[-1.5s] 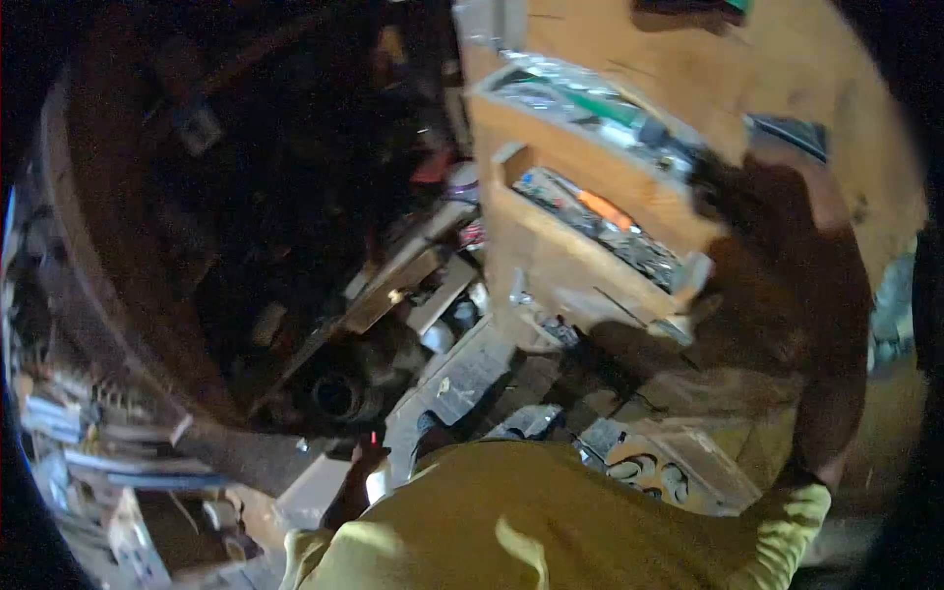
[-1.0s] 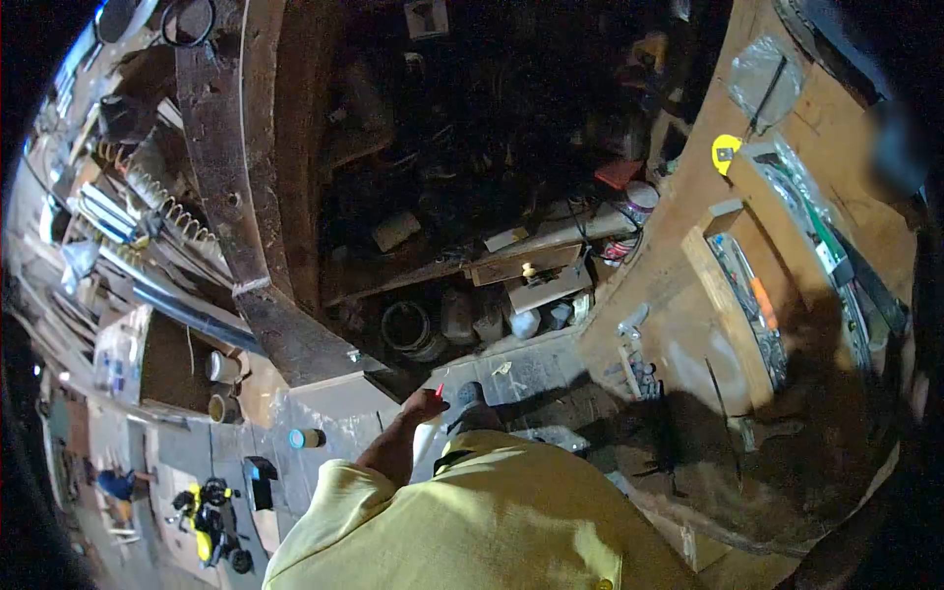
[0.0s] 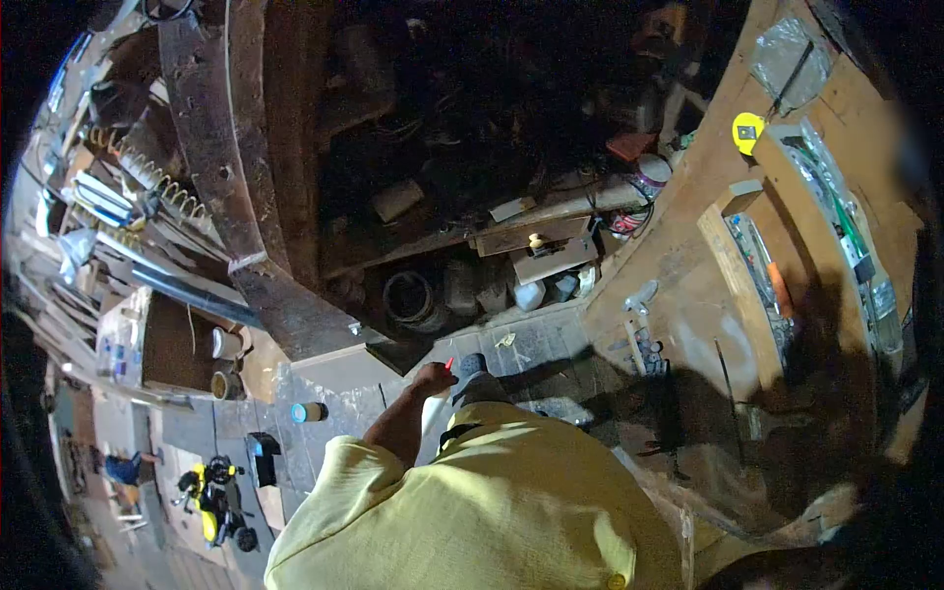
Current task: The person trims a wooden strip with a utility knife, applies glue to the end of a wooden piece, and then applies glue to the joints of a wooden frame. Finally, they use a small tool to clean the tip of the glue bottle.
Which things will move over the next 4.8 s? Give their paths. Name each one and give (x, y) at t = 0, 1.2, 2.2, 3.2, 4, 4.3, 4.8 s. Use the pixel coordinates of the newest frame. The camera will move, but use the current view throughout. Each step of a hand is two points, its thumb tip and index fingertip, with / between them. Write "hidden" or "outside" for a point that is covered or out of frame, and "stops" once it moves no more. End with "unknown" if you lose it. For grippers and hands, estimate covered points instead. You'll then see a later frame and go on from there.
white glue bottle with red nozzle: (437, 406) (245, 351) (248, 330) (233, 330) stops
dark metal blade tool: hidden (287, 288) (182, 248) (187, 260) (194, 256) (198, 260) (198, 263)
left hand: (456, 381)/(444, 378) (246, 309)/(247, 317) (250, 284)/(252, 294) (234, 291)/(243, 300) (226, 286)/(240, 295) stops
right hand: (895, 444)/(894, 434) (285, 274)/(286, 293) (170, 218)/(189, 247) (168, 244)/(195, 256) (168, 233)/(192, 249) (166, 231)/(190, 246) (161, 234)/(184, 250)

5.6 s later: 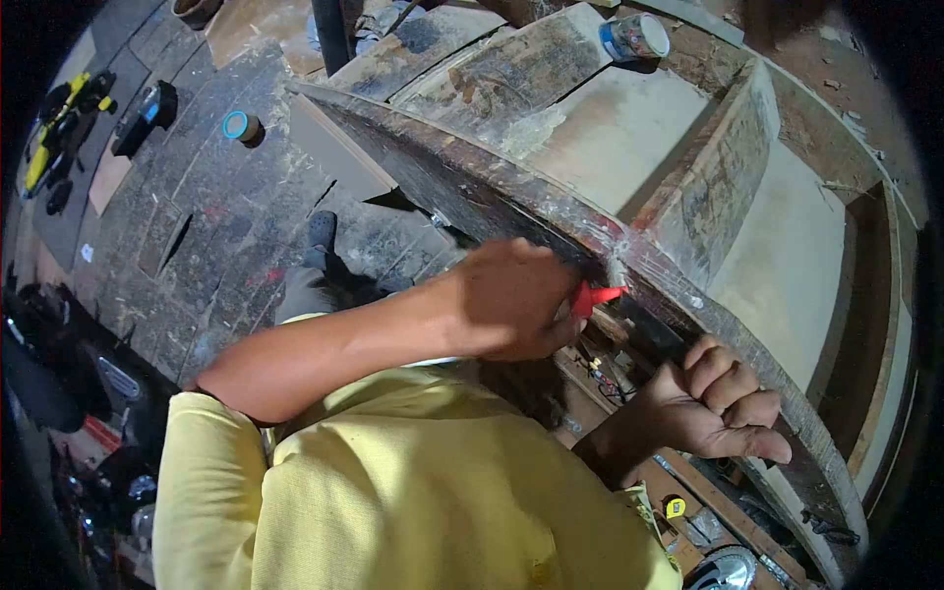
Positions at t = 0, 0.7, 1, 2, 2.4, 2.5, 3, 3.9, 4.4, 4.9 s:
white glue bottle with red nozzle: (509, 327) (484, 343) (509, 333) (476, 369) (497, 412) (509, 429) (546, 487) (540, 491) (507, 522) (514, 515)
dark metal blade tool: (673, 341) (668, 327) (668, 331) (594, 548) (581, 570) (580, 572) outside hidden hidden hidden
left hand: (573, 327)/(559, 301) (591, 297)/(576, 331) (580, 325)/(563, 301) (532, 349)/(524, 335) (542, 401)/(543, 377) (552, 419)/(552, 395) (566, 478)/(563, 473) (563, 481)/(556, 471) (534, 508)/(523, 493) (539, 500)/(529, 487)
right hand: (782, 461)/(727, 419) (789, 462)/(732, 413) (778, 468)/(721, 416) (581, 477)/(576, 465) (560, 535)/(563, 532) (579, 579)/(580, 574) outside (615, 512)/(617, 509) (585, 348)/(585, 347) (581, 371)/(579, 367)

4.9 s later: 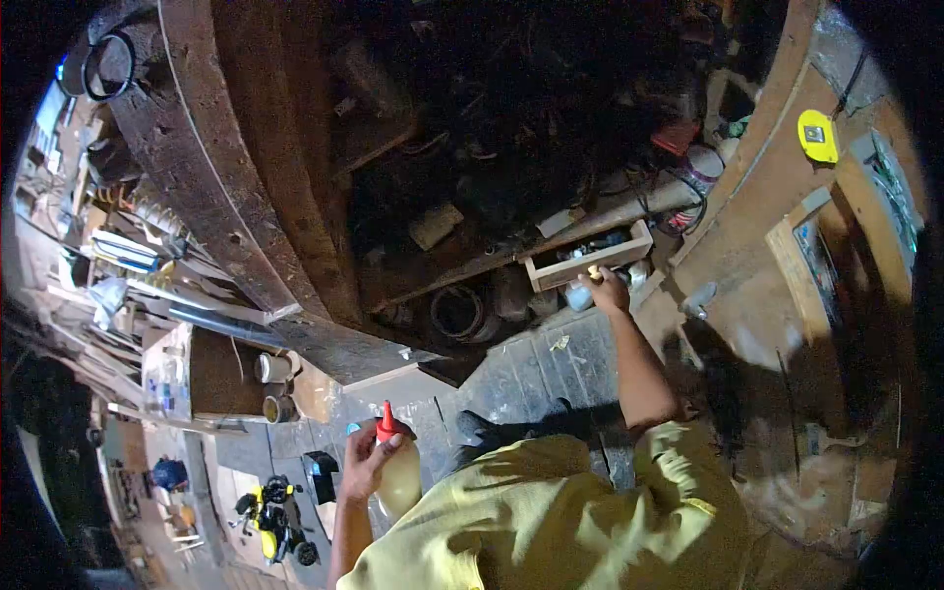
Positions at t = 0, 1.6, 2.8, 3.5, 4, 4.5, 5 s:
white glue bottle with red nozzle: (395, 469) (395, 451) (239, 527) (174, 494) (163, 484) (145, 478) (133, 466)
small wooden drawer with brass knob: (588, 258) (595, 299) hidden hidden hidden hidden hidden
left hand: (398, 438)/(401, 434) (409, 410)/(415, 397) (220, 503)/(231, 502) (169, 488)/(173, 489) (158, 480)/(161, 480) (143, 474)/(145, 475) (131, 465)/(133, 465)
right hand: (578, 276)/(594, 271) (572, 353)/(563, 351) (412, 439)/(410, 435) (220, 418)/(224, 417) (155, 452)/(158, 452) (143, 448)/(146, 450) (120, 445)/(122, 446)

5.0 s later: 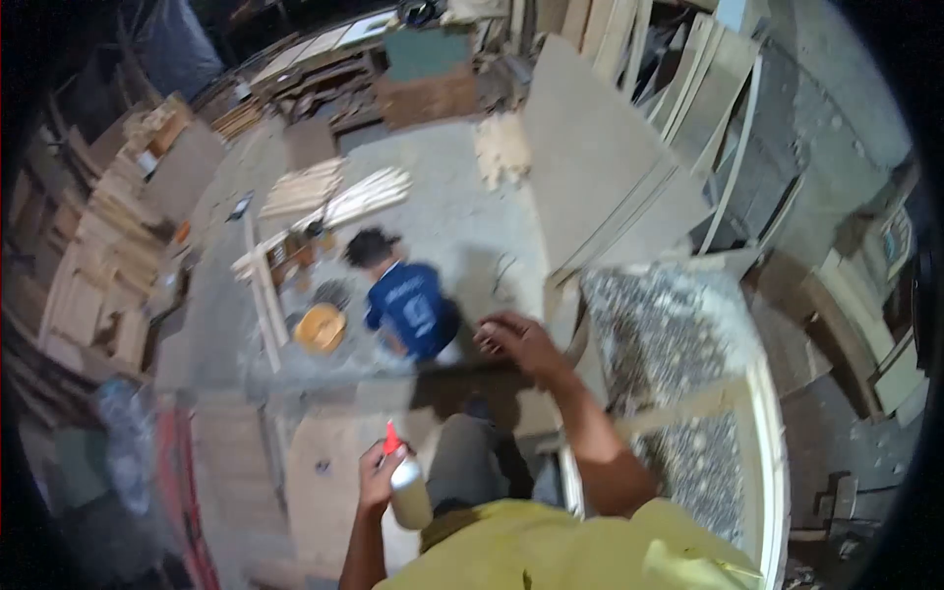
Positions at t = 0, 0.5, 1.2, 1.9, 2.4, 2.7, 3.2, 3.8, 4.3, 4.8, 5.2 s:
white glue bottle with red nozzle: (407, 487) (423, 108) (423, 37) (439, 29) (408, 33) (370, 36) (344, 35) (335, 42) stops
red utility knife: hidden hidden outside outside outside outside outside (353, 29) (346, 38) stops
left hand: (405, 448)/(409, 449) (435, 91)/(437, 99) (423, 28)/(424, 34) (444, 20)/(443, 29) (411, 24)/(412, 32) (370, 30)/(372, 35) (345, 30)/(347, 35) (340, 35)/(340, 41) stops
right hand: (488, 328)/(480, 324) (470, 6)/(469, 11) outside outside outside outside outside (352, 28)/(351, 32) (344, 37)/(347, 39) stops

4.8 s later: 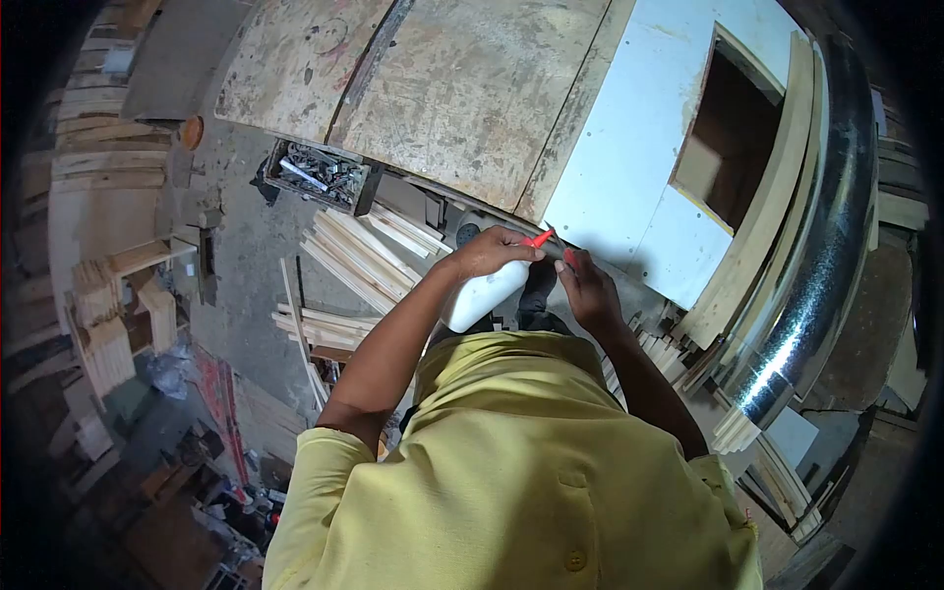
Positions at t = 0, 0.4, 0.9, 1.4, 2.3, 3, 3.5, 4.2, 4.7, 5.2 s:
white glue bottle with red nozzle: (488, 291) (487, 290) (483, 282) (491, 278) (480, 273) (484, 286) (472, 267) (441, 322) (474, 427) (478, 450)
red utility knife: (568, 257) (569, 259) (564, 256) (565, 261) (560, 255) (564, 256) (571, 262) (545, 177) (535, 194) (542, 211)
left hand: (542, 256)/(528, 265) (542, 258)/(527, 263) (537, 246)/(530, 261) (542, 257)/(527, 247) (527, 234)/(537, 252) (531, 255)/(530, 256) (520, 239)/(527, 258) (453, 358)/(472, 317) (493, 463)/(506, 420) (502, 483)/(508, 443)
right hand: (562, 267)/(572, 261) (559, 267)/(572, 261) (556, 264)/(569, 257) (558, 268)/(570, 264) (552, 264)/(564, 258) (552, 265)/(565, 260) (557, 268)/(571, 262) (559, 194)/(561, 165) (551, 220)/(550, 179) (554, 234)/(551, 194)

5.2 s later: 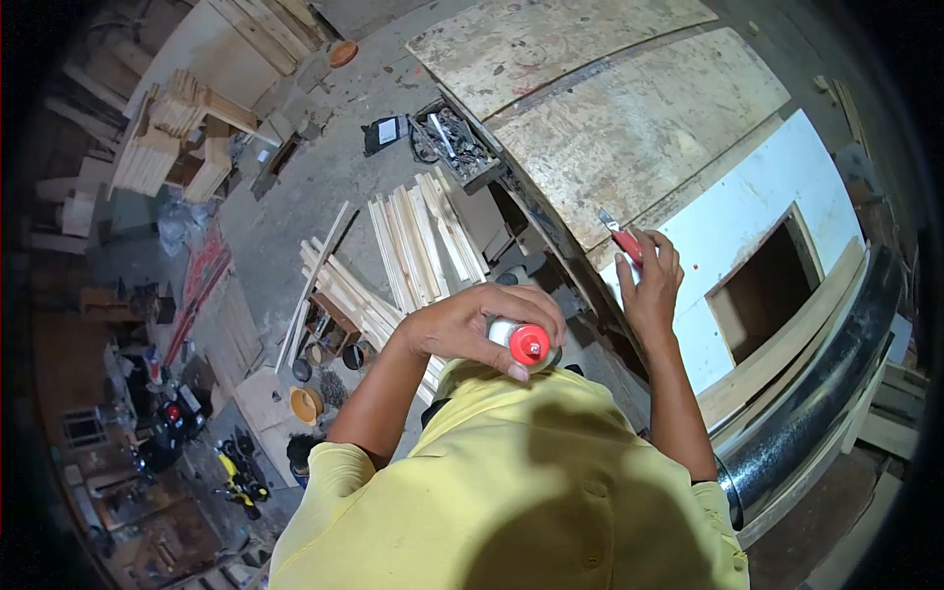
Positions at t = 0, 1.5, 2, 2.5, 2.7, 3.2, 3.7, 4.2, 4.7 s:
white glue bottle with red nozzle: (524, 344) (295, 229) (311, 224) (319, 210) (324, 207) (327, 198) (324, 194) (323, 195) (323, 205)
thin metal pick: hidden (460, 163) (438, 165) (377, 144) (367, 142) (333, 137) (319, 149) stops
left hand: (524, 387)/(550, 350) (299, 245)/(312, 217) (319, 243)/(326, 211) (327, 220)/(339, 197) (334, 215)/(344, 191) (336, 209)/(347, 184) (335, 205)/(343, 178) (332, 207)/(342, 180) (332, 218)/(342, 193)
right hand: (623, 261)/(636, 233) (459, 162)/(463, 154) (434, 147)/(430, 140) (377, 121)/(378, 109) (370, 113)/(373, 107) (339, 136)/(335, 125) (325, 150)/(319, 140) (322, 156)/(314, 144) (324, 153)/(321, 151)

